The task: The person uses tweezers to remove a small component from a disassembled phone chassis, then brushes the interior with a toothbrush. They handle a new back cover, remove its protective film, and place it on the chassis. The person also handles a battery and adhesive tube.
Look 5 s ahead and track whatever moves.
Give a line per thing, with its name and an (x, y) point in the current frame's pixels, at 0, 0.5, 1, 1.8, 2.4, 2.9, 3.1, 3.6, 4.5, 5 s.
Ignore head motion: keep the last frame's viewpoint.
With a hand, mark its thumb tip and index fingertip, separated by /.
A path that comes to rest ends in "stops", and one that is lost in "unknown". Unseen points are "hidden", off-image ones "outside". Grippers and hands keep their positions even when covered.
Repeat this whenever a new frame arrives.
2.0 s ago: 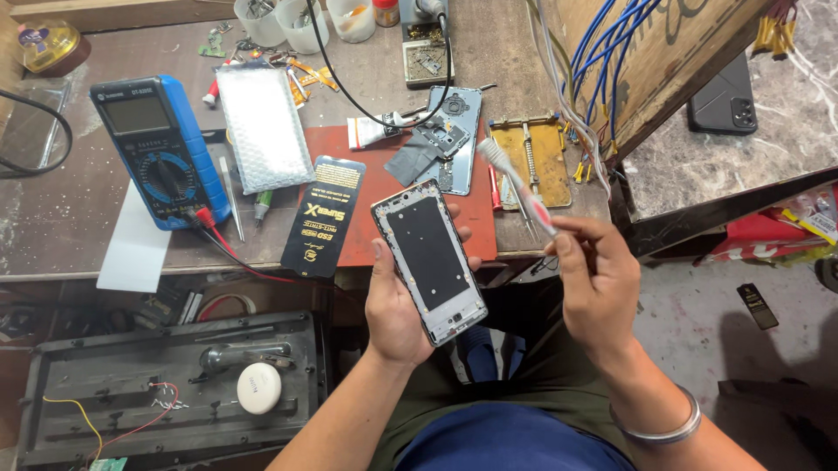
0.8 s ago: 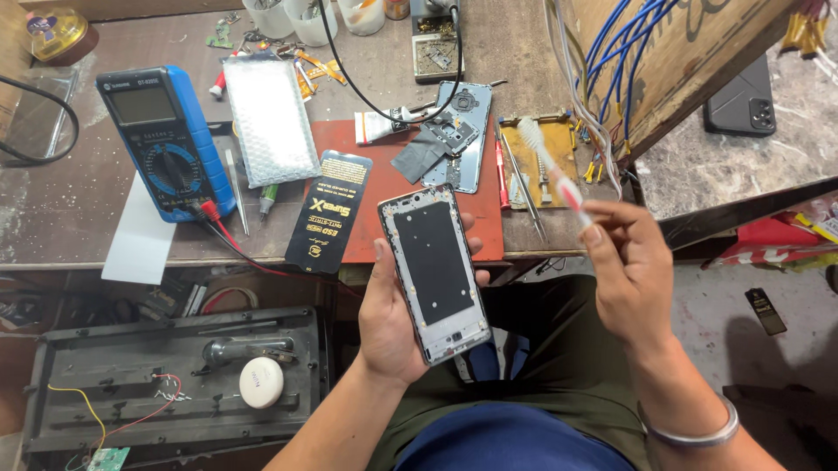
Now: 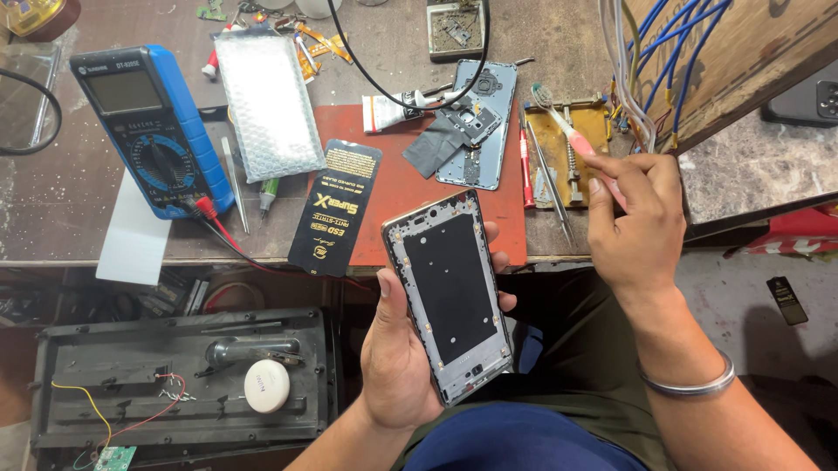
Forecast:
pink toothbrush: (580, 144) (562, 140) (558, 138) (567, 149) stops
disassembled phone chassis: (448, 297) (400, 203) (400, 181) (425, 184) (409, 190) (402, 204) (409, 202) (417, 204) (432, 209) (422, 213)
left hand: (378, 266)/(472, 226) (338, 169)/(402, 132) (338, 155)/(399, 121) (403, 172)/(403, 127) (413, 183)/(417, 129) (403, 209)/(413, 139) (412, 207)/(428, 142) (423, 206)/(443, 150) (434, 212)/(460, 158) (423, 219)/(453, 167)
right hand: (597, 185)/(592, 163) (585, 174)/(587, 155) (597, 154)/(602, 143) (453, 212)/(447, 173) (427, 254)/(424, 213) (516, 223)/(520, 210) (487, 231)/(491, 189) (437, 220)/(424, 171) (450, 225)/(445, 170) (441, 229)/(437, 146)

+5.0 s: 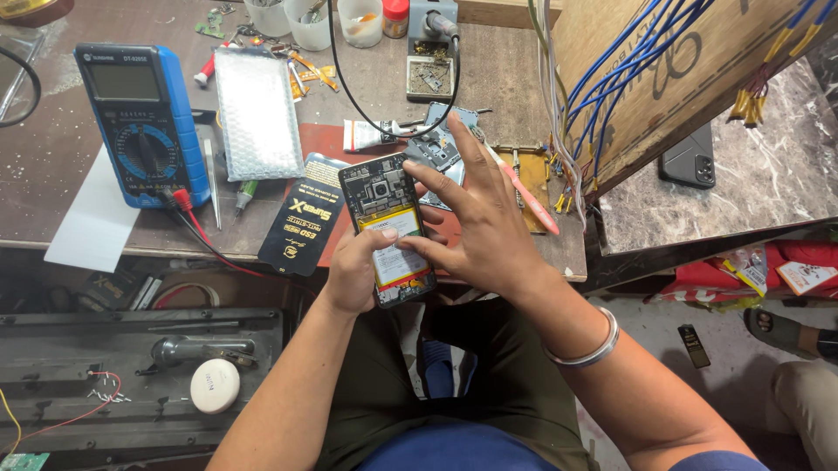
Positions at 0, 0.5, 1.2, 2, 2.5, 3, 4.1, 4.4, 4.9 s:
disassembled phone chassis: (388, 229) (381, 225) (354, 257) (378, 207) (382, 209) (383, 209) (401, 225) stops
bubble wrap sleeve: (258, 113) (258, 113) (258, 113) (263, 109) (267, 112) (268, 92) (358, 199) (346, 206) (340, 181)
translucent anti-static bag: hidden hidden hidden hidden hidden hidden hidden (342, 197) (334, 174)
left hand: (388, 233)/(418, 191) (379, 225)/(406, 175) (339, 231)/(350, 202) (299, 126)/(255, 80) (304, 135)/(227, 50) (300, 100)/outside (337, 240)/(291, 173) (319, 233)/(288, 167) (352, 225)/(334, 142)
right hand: (404, 244)/(407, 169) (437, 225)/(450, 154) (447, 324)/(449, 278) (415, 229)/(401, 212) (423, 232)/(405, 208) (421, 229)/(412, 192) (427, 137)/(418, 108) (402, 145)/(393, 136) (376, 143)/(374, 152)

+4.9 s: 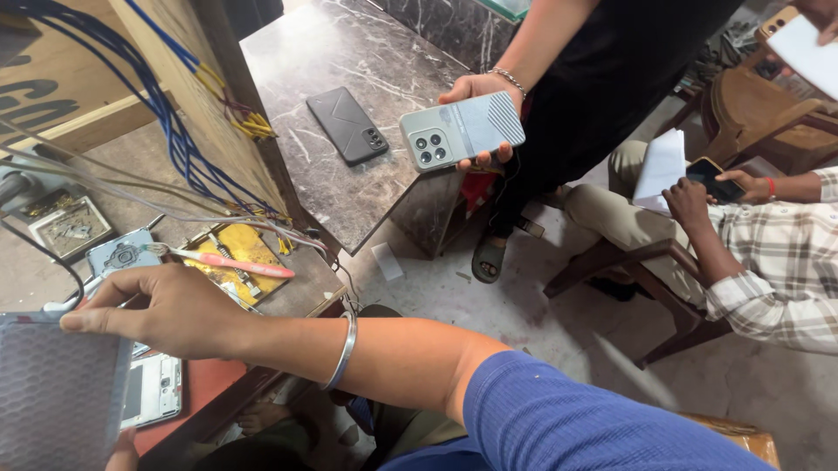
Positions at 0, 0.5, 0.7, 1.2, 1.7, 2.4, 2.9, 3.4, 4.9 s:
bubble wrap sleeve: (55, 403) (58, 411) (67, 430) (42, 465) outside outside stops
translucent anti-static bag: (58, 392) (60, 397) (74, 363) (67, 354) (169, 250) (144, 320) (101, 365) (105, 369) (109, 369)
copper-backed phone display panel: hidden hidden (75, 367) (67, 357) (169, 254) (142, 324) (99, 369) (101, 376) (107, 373)
left hand: (145, 408)/(25, 365) (138, 426)/(11, 386) (138, 429)/(8, 389) (128, 453)/outside outside (26, 430)/(39, 408) (52, 443)/(66, 413) (58, 446)/(63, 416) (65, 447)/(52, 425)
right hand: (75, 329)/(91, 333) (77, 312)/(91, 326) (100, 273)/(116, 289) (86, 328)/(84, 295) (196, 227)/(190, 188) (169, 280)/(166, 252) (195, 274)/(175, 275) (195, 289)/(200, 283) (188, 274)/(188, 276)

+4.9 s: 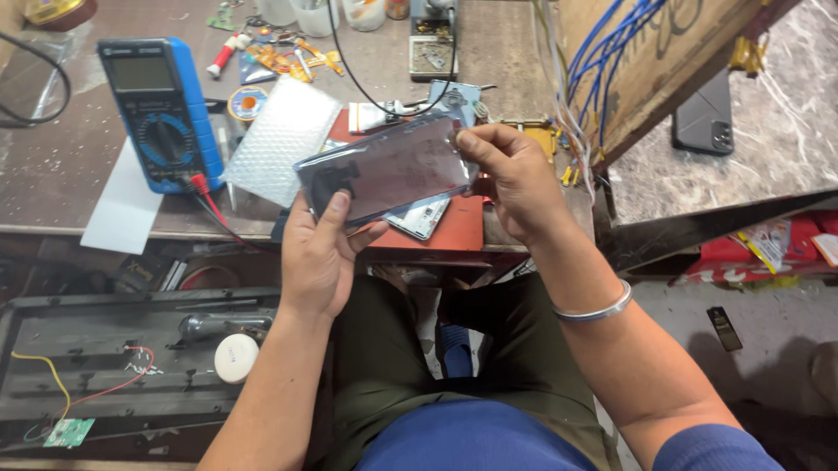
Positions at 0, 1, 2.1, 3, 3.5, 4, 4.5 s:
translucent anti-static bag: (384, 167) (373, 176) (367, 175) (367, 182) stops
copper-backed phone display panel: (381, 169) (372, 176) (364, 175) (366, 182) stops
right hand: (469, 139)/(463, 141) (462, 156)/(457, 157) (460, 149)/(449, 151) (457, 164)/(449, 172) (448, 173)/(446, 168) (472, 162)/(451, 159) (463, 167)/(452, 174)

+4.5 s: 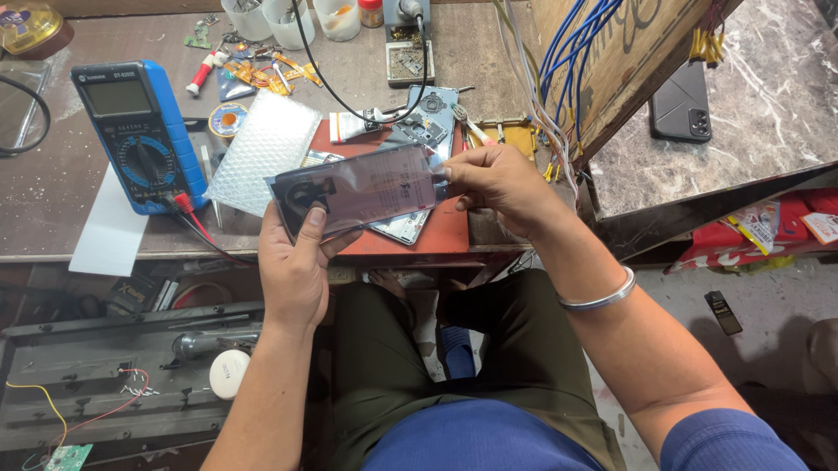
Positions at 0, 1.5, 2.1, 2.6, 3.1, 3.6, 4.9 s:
translucent anti-static bag: (356, 191) (375, 190) (360, 201) (350, 197) (339, 193) (331, 192) (269, 139)
copper-backed phone display panel: (355, 191) (376, 190) (363, 199) (385, 184) (423, 155) (434, 146) (448, 195)
left hand: (318, 208)/(314, 192) (274, 202)/(311, 182) (266, 193)/(286, 183) (257, 198)/(273, 186) (248, 198)/(265, 185) (269, 199)/(262, 185) (250, 163)/(220, 150)
right hand: (448, 169)/(439, 177) (457, 166)/(449, 168) (444, 184)/(436, 183) (461, 157)/(460, 158) (496, 125)/(489, 121) (476, 134)/(491, 113) (490, 179)/(491, 150)

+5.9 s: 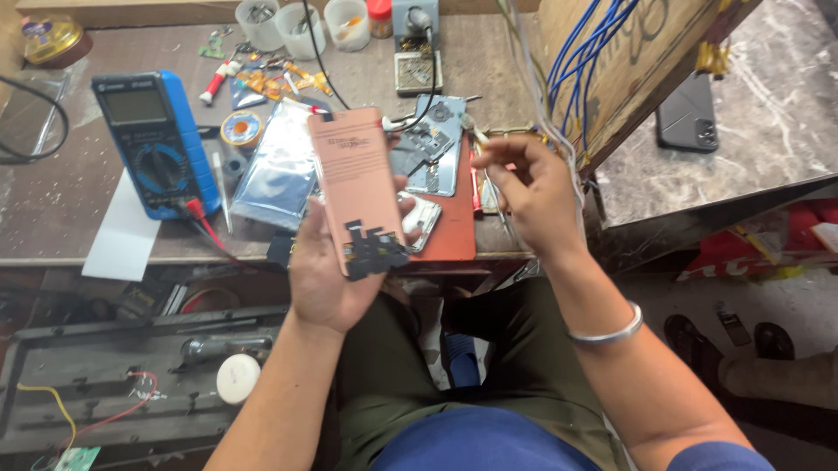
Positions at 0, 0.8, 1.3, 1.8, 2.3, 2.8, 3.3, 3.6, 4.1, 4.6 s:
copper-backed phone display panel: (359, 191) hidden hidden (306, 147) (344, 166) (336, 167) stops
left hand: (307, 199)/(373, 169) (304, 146)/(349, 112) unknown
right hand: (485, 168)/(485, 146) (451, 223)/(445, 212) (392, 201)/(386, 189) (338, 227)/(328, 193) (366, 249)/(365, 186) (363, 251)/(369, 193) (370, 247)/(388, 184) (371, 244)/(387, 181) (374, 249)/(391, 185) (369, 251)/(388, 195)

